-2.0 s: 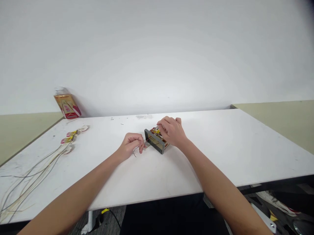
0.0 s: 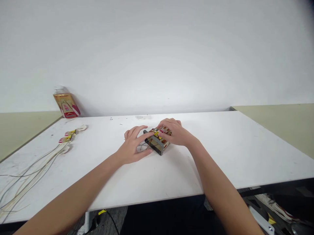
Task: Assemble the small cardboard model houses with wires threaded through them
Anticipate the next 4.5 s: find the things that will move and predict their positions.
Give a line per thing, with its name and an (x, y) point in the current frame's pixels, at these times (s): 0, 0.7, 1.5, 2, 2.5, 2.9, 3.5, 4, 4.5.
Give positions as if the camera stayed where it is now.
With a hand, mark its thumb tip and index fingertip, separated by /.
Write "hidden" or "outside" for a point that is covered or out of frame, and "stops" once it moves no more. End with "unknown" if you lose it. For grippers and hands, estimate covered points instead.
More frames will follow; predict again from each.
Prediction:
left hand: (151, 149)/(154, 135) (149, 147)/(149, 128) (150, 151)/(153, 135) (150, 149)/(153, 135) (146, 141)/(146, 131) (141, 135)/(143, 130) (140, 134)/(143, 130) (140, 134)/(144, 130) (140, 139)/(143, 127)
right hand: (160, 134)/(159, 132) (157, 137)/(160, 135) (161, 130)/(158, 129) (161, 131)/(160, 134) (170, 120)/(168, 121) (175, 123)/(170, 124) stops

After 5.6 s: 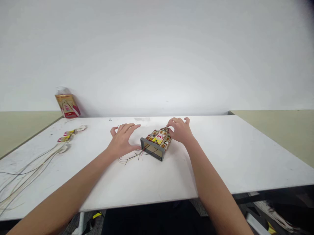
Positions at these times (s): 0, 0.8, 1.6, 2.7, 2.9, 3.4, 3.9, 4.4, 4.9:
left hand: (141, 145)/(139, 127) (146, 152)/(142, 130) (148, 156)/(153, 160) (143, 140)/(142, 138) (143, 141)/(143, 139) (144, 143)/(144, 140) (142, 140)/(142, 137) (140, 136)/(141, 135) (140, 135)/(141, 136)
right hand: (170, 128)/(168, 128) (170, 129)/(169, 128) (170, 129)/(168, 128) (149, 143)/(150, 139) (153, 141)/(151, 140) (149, 140)/(151, 143) (151, 142)/(152, 144) (153, 142)/(151, 142) (152, 137)/(149, 139)

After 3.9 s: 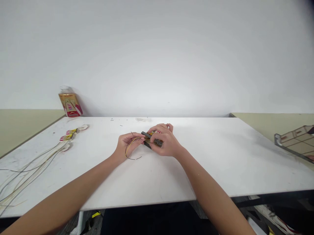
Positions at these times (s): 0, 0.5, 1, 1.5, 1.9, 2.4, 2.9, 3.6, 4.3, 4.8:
left hand: (144, 140)/(144, 138) (142, 136)/(142, 135) (142, 136)/(143, 136) (135, 130)/(137, 133) (122, 121)/(127, 124) (124, 123)/(122, 113) (133, 127)/(125, 116) (137, 131)/(132, 120) (140, 132)/(130, 118) (141, 133)/(133, 121)
right hand: (153, 143)/(154, 145) (154, 143)/(153, 143) (153, 138)/(151, 140) (154, 135)/(151, 132) (160, 127)/(165, 111) (158, 128)/(166, 110) (157, 129)/(167, 110) (156, 130)/(160, 112) (155, 131)/(159, 114) (155, 130)/(158, 113)

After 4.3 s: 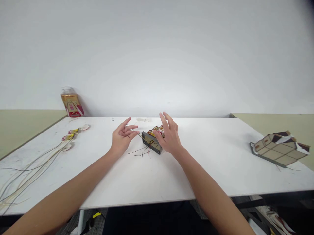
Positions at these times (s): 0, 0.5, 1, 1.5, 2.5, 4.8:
left hand: (140, 132)/(131, 118) (141, 133)/(133, 122) (140, 134)/(134, 123) (140, 133)/(134, 123) (138, 135)/(122, 116) unknown
right hand: (155, 130)/(159, 114) (155, 130)/(158, 113) (156, 130)/(159, 113) (157, 129)/(162, 112) (147, 143)/(155, 120) (146, 141)/(148, 127)

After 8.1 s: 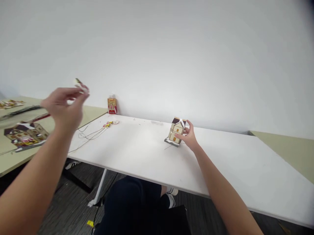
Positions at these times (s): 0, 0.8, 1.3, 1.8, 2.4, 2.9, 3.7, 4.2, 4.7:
cardboard model house with gray base and wires: (176, 132) (180, 132) (176, 132) (176, 132) (176, 132) (178, 133) (173, 128) (170, 128) (171, 131)
small sign piece with long wires: hidden (168, 127) (173, 135) (170, 134) (168, 132) (170, 134) (168, 136) (170, 136) (174, 138)
right hand: (176, 134)/(187, 121) (181, 139)/(188, 120) (175, 137)/(174, 133) (190, 129)/(195, 123) (191, 133)/(192, 136) (188, 136)/(190, 133) (180, 133)/(186, 130) (179, 134)/(183, 129) unknown

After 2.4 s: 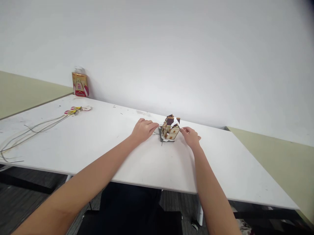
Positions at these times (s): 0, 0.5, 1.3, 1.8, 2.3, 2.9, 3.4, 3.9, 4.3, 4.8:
cardboard model house with gray base and wires: (170, 129) (171, 128) (167, 123) (163, 123) (164, 126) (163, 124) (155, 118) (145, 120) (146, 122) (147, 122)
small sign piece with long wires: (158, 126) (160, 129) (157, 131) (159, 130) (163, 133) (163, 130) (159, 125) hidden hidden hidden
left hand: (157, 125)/(158, 126) (158, 130)/(159, 133) (152, 137)/(151, 138) (157, 131)/(156, 134) (159, 134)/(158, 136) (162, 139)/(159, 134) (161, 133)/(158, 132) (163, 128)/(154, 132) (166, 132)/(156, 134) (166, 131)/(158, 134)
right hand: (182, 128)/(181, 130) (178, 131)/(180, 127) (170, 128)/(177, 124) (170, 128)/(174, 122) unknown

